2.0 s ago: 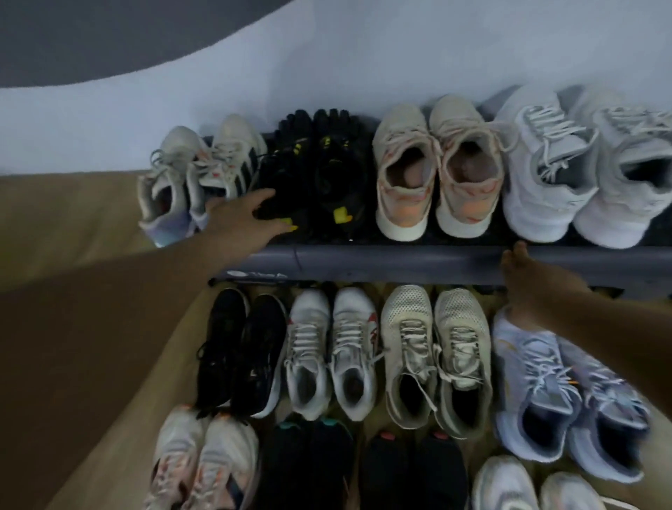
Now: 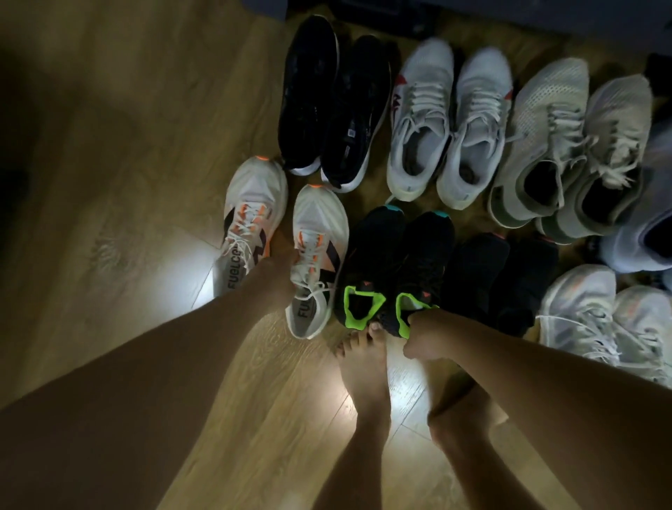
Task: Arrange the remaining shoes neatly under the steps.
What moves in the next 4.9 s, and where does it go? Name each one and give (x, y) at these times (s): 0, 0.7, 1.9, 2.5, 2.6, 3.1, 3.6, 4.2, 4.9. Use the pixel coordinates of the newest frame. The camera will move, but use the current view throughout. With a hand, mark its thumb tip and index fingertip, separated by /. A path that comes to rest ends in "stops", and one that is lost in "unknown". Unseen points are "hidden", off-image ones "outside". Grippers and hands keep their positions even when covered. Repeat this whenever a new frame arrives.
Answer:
white and orange New Balance sneaker: (250, 224) (256, 250) (269, 244) stops
black shoe with neon green collar: (371, 268) (371, 268) (373, 266) (374, 266) (384, 268) (391, 263) stops
black shoe with neon green collar: (422, 271) (423, 265) (439, 273) stops
black shoe with red toe tip: (475, 279) (475, 279) (475, 279) (475, 279) (475, 279) (475, 279) (469, 295) (491, 290) (498, 283)
black shoe with red toe tip: (525, 284) (525, 284) (525, 284) (525, 284) (525, 284) (525, 284) (525, 304) (545, 314) (544, 296)
white sneaker with pink insole: (580, 313) (580, 313) (583, 323) (586, 330) (586, 331) (615, 336) stops
left hand: (291, 277)/(302, 248) (246, 277)/(244, 251) (374, 295)/(365, 247) (365, 296)/(377, 254) (380, 290)/(397, 251) (499, 319)/(494, 278) (471, 305)/(473, 272) (501, 320)/(519, 308) (265, 259)/(216, 230)
right hand: (413, 344)/(416, 335) (375, 300)/(391, 302) (544, 364)/(560, 343) (588, 368)/(589, 331) (612, 356)/(616, 324) (574, 371)/(577, 318) (530, 344)/(548, 303) (568, 369)/(568, 338) (348, 308)/(346, 267)

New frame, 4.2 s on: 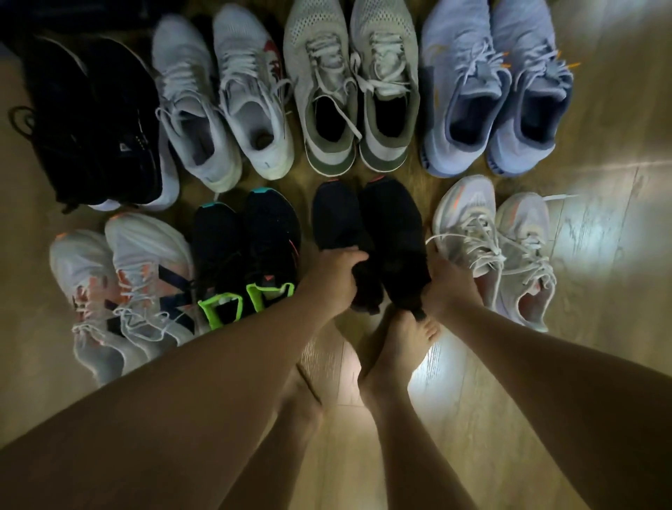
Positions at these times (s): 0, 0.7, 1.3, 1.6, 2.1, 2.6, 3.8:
white and orange New Balance sneaker: (92, 303) (92, 303) (111, 307) (98, 305) (109, 287) stops
black shoe with red toe tip: (344, 242) (350, 233) (350, 233) (350, 233) (350, 233) (350, 233) (364, 235)
black shoe with red toe tip: (398, 244) (360, 230) (360, 230) (360, 230) (400, 235) (406, 236) (406, 236)
white sneaker with pink insole: (525, 261) (525, 261) (525, 261) (525, 261) (525, 261) (531, 247) (548, 241)
left hand: (347, 269)/(365, 249) (87, 314)/(35, 305) (102, 349)/(91, 302) (123, 334)/(98, 289) (234, 343)/(219, 293) (298, 302)/(302, 252) (403, 274)/(409, 225)
right hand: (431, 287)/(427, 257) (204, 323)/(195, 282) (233, 309)/(211, 273) (256, 279)/(246, 235) (389, 320)/(391, 264) (495, 284)/(549, 281) (511, 281)/(550, 263)

